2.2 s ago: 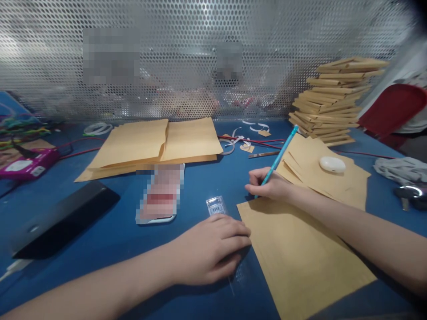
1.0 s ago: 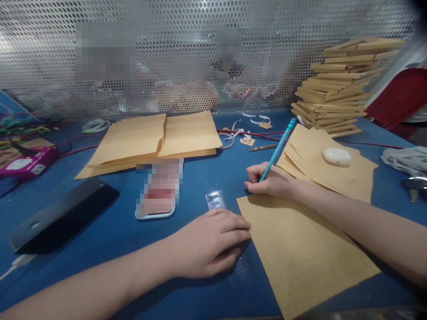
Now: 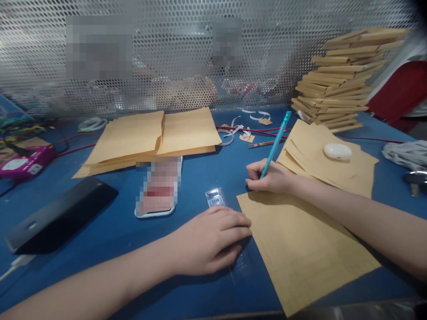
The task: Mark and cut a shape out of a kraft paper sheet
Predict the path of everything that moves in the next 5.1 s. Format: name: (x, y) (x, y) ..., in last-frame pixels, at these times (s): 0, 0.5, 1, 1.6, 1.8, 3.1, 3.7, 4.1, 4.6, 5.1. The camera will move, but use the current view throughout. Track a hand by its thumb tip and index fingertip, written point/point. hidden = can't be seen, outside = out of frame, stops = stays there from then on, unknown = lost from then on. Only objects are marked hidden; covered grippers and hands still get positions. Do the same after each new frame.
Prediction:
turquoise pencil: (275, 148) (276, 149) (316, 134) (329, 154) (328, 154) (324, 151) (324, 152) (335, 155) (328, 155) (330, 153)
left hand: (240, 248)/(254, 237) (239, 249)/(255, 238) (239, 248)/(260, 239) (239, 245)/(263, 240) (237, 244)/(262, 240) stops
right hand: (247, 182)/(262, 181) (249, 183)/(262, 182) (262, 165)/(277, 168) (283, 174)/(297, 177) (284, 175)/(296, 177) (282, 175)/(296, 178) (282, 175)/(296, 177) (283, 173)/(298, 176) (281, 173)/(296, 176) (281, 169)/(298, 174)

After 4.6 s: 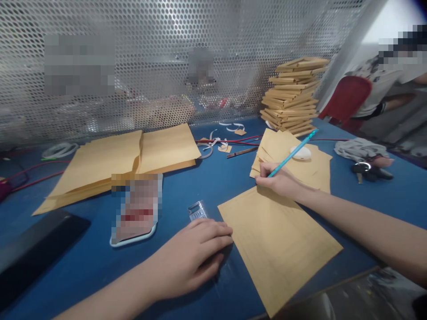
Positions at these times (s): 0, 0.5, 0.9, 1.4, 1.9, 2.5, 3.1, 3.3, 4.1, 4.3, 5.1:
turquoise pencil: (289, 158) (290, 157) (290, 157) (288, 156) (287, 155) (283, 155) (285, 156) (283, 155) (283, 155) (285, 154) (310, 167)
right hand: (256, 178)/(268, 179) (256, 175)/(269, 177) (257, 175)/(269, 177) (252, 179)/(271, 181) (253, 181)/(269, 182) (256, 182)/(271, 182) (255, 182)/(269, 181) (257, 182)/(271, 182) (259, 183)/(271, 181) (257, 180)/(271, 181) (260, 163)/(264, 167)

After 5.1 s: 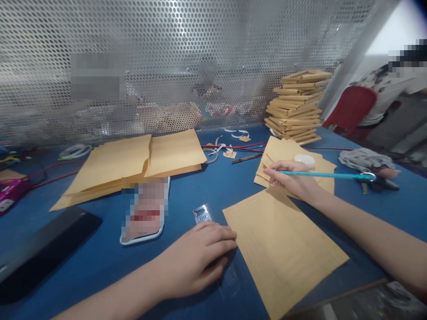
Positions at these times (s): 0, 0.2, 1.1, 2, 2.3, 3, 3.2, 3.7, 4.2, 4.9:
turquoise pencil: (314, 175) (272, 169) (227, 179) stops
metal craft knife: (248, 158) (248, 158) (239, 158) (257, 181) (261, 185) (265, 192) (261, 205) stops
left hand: (226, 258)/(244, 250) (225, 259)/(244, 251) (225, 262)/(240, 253) (227, 253)/(241, 237) (232, 261)/(244, 234) (234, 273)/(242, 238) (235, 271)/(240, 238) (232, 270)/(240, 238) stops
right hand: (265, 169)/(268, 174) (263, 171)/(264, 171) (238, 160)/(238, 153) (251, 170)/(242, 167) (253, 169)/(244, 168) (252, 192)/(254, 195) (245, 206)/(262, 205) (245, 208)/(261, 211) stops

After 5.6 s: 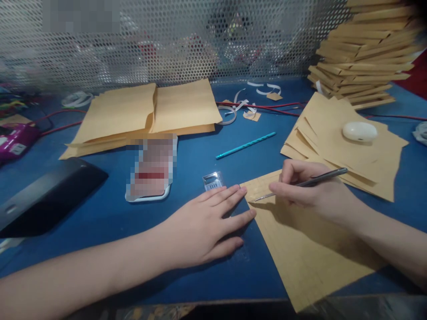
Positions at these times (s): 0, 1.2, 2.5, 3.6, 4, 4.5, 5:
metal craft knife: (302, 184) (304, 183) (310, 177) (317, 172) (317, 172) (330, 171) (362, 180)
right hand: (267, 185)/(291, 192) (270, 185)/(293, 190) (274, 181)/(298, 183) (282, 175)/(305, 178) (281, 175)/(302, 177) (296, 167)/(288, 176) (311, 165)/(313, 181)

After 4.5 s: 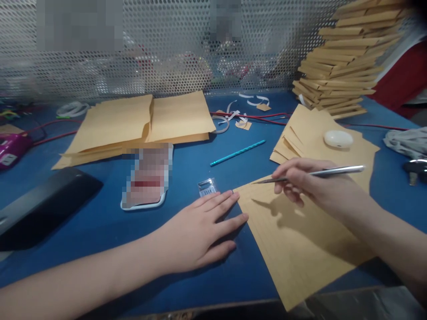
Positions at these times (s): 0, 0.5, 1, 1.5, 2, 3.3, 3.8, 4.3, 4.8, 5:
metal craft knife: (308, 175) (332, 182) (326, 213) (320, 231) (313, 228) (314, 232) (315, 233) (317, 235) (328, 216) (312, 191)
right hand: (280, 172)/(275, 180) (291, 170)/(296, 184) (270, 194)/(276, 194) (272, 204)/(271, 203) (273, 208)/(272, 207) (272, 210)/(273, 212) (273, 210)/(274, 211) (273, 214)/(275, 213) (271, 197)/(274, 196) (265, 187)/(269, 186)

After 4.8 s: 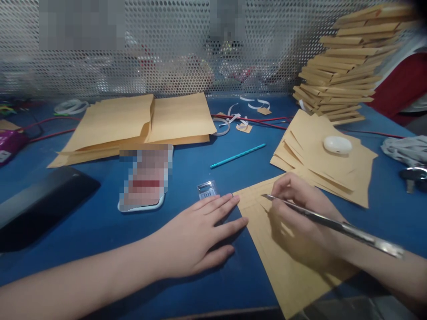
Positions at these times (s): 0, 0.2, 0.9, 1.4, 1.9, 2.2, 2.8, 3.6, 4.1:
metal craft knife: (328, 223) (312, 197) (303, 173) (293, 176) (293, 176) stops
right hand: (271, 202)/(274, 200) (265, 192)/(269, 190) (266, 176)/(286, 180) (263, 180)/(281, 183) (261, 181)/(280, 183) (262, 181)/(280, 183) (261, 180)/(280, 183) stops

